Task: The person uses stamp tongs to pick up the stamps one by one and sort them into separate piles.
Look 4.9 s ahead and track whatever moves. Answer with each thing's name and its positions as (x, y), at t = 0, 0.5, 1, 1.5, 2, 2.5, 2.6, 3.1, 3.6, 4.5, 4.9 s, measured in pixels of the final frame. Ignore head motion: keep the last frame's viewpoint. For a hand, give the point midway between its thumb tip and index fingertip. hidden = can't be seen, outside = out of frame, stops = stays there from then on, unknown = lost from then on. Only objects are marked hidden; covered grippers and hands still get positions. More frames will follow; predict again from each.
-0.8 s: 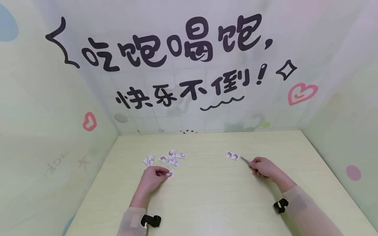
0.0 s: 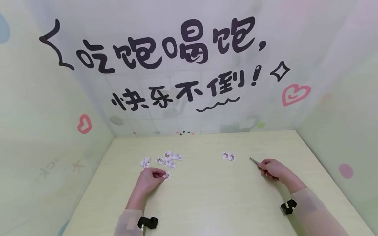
metal stamp tongs: (256, 163) (240, 165) (211, 169) (192, 174) (179, 178) (178, 180) (178, 180) (175, 180) (177, 178) (175, 179) (174, 180)
right hand: (252, 167) (233, 167) (208, 172) (189, 177) (177, 181) (175, 184) (174, 184) (172, 184) (174, 183) (172, 183) (171, 183)

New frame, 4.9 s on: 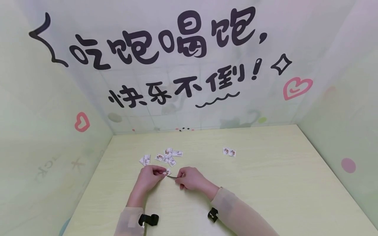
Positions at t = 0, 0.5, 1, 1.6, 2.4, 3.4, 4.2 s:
metal stamp tongs: (174, 178) (175, 176) (197, 179) (213, 181) stops
white stamp with red picture: (167, 173) (167, 172) (186, 177) (203, 180) (202, 179) (204, 177) (205, 177)
left hand: (159, 173) (160, 173) (171, 171) (195, 181) (195, 179) (196, 176) (200, 177)
right hand: (171, 181) (173, 179) (195, 180) (213, 181) stops

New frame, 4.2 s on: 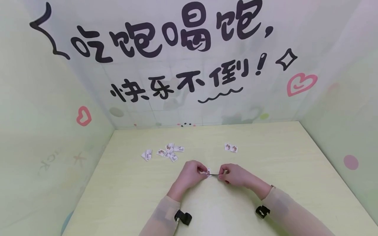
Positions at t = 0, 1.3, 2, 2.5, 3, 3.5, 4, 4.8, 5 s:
metal stamp tongs: (216, 175) (216, 175) (227, 165) (232, 157) stops
white stamp with red picture: (207, 172) (208, 172) (218, 161) (223, 154) (225, 152) stops
left hand: (202, 173) (201, 172) (201, 170) (189, 162) (162, 149) stops
right hand: (213, 177) (214, 177) (223, 167) (227, 161) (229, 159) stops

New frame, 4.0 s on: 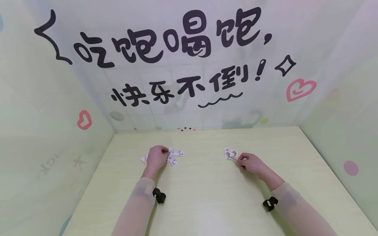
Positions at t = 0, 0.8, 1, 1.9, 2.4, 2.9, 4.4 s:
metal stamp tongs: (234, 159) (234, 161) (234, 162) (226, 159) (187, 155) (176, 154) (180, 158)
right hand: (231, 163) (230, 164) (231, 165) (223, 163) (185, 159) (174, 157) (180, 161)

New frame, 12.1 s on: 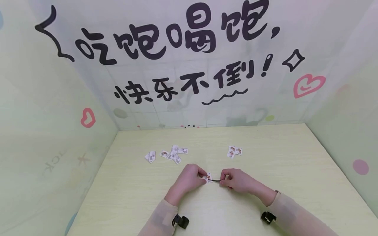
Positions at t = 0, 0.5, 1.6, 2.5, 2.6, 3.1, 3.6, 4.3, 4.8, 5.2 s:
metal stamp tongs: (217, 180) (219, 179) (238, 168) (247, 163) (247, 163) (247, 163) (247, 163) (249, 163) (251, 161) (227, 153)
white stamp with red picture: (209, 178) (210, 176) (229, 164) (239, 157) (239, 157) (238, 158) (238, 158) (238, 158) (238, 159) hidden
left hand: (200, 178) (200, 177) (194, 168) (158, 153) stops
right hand: (214, 183) (217, 181) (235, 171) (244, 165) (244, 165) (243, 166) (243, 166) (245, 166) (247, 164) (225, 157)

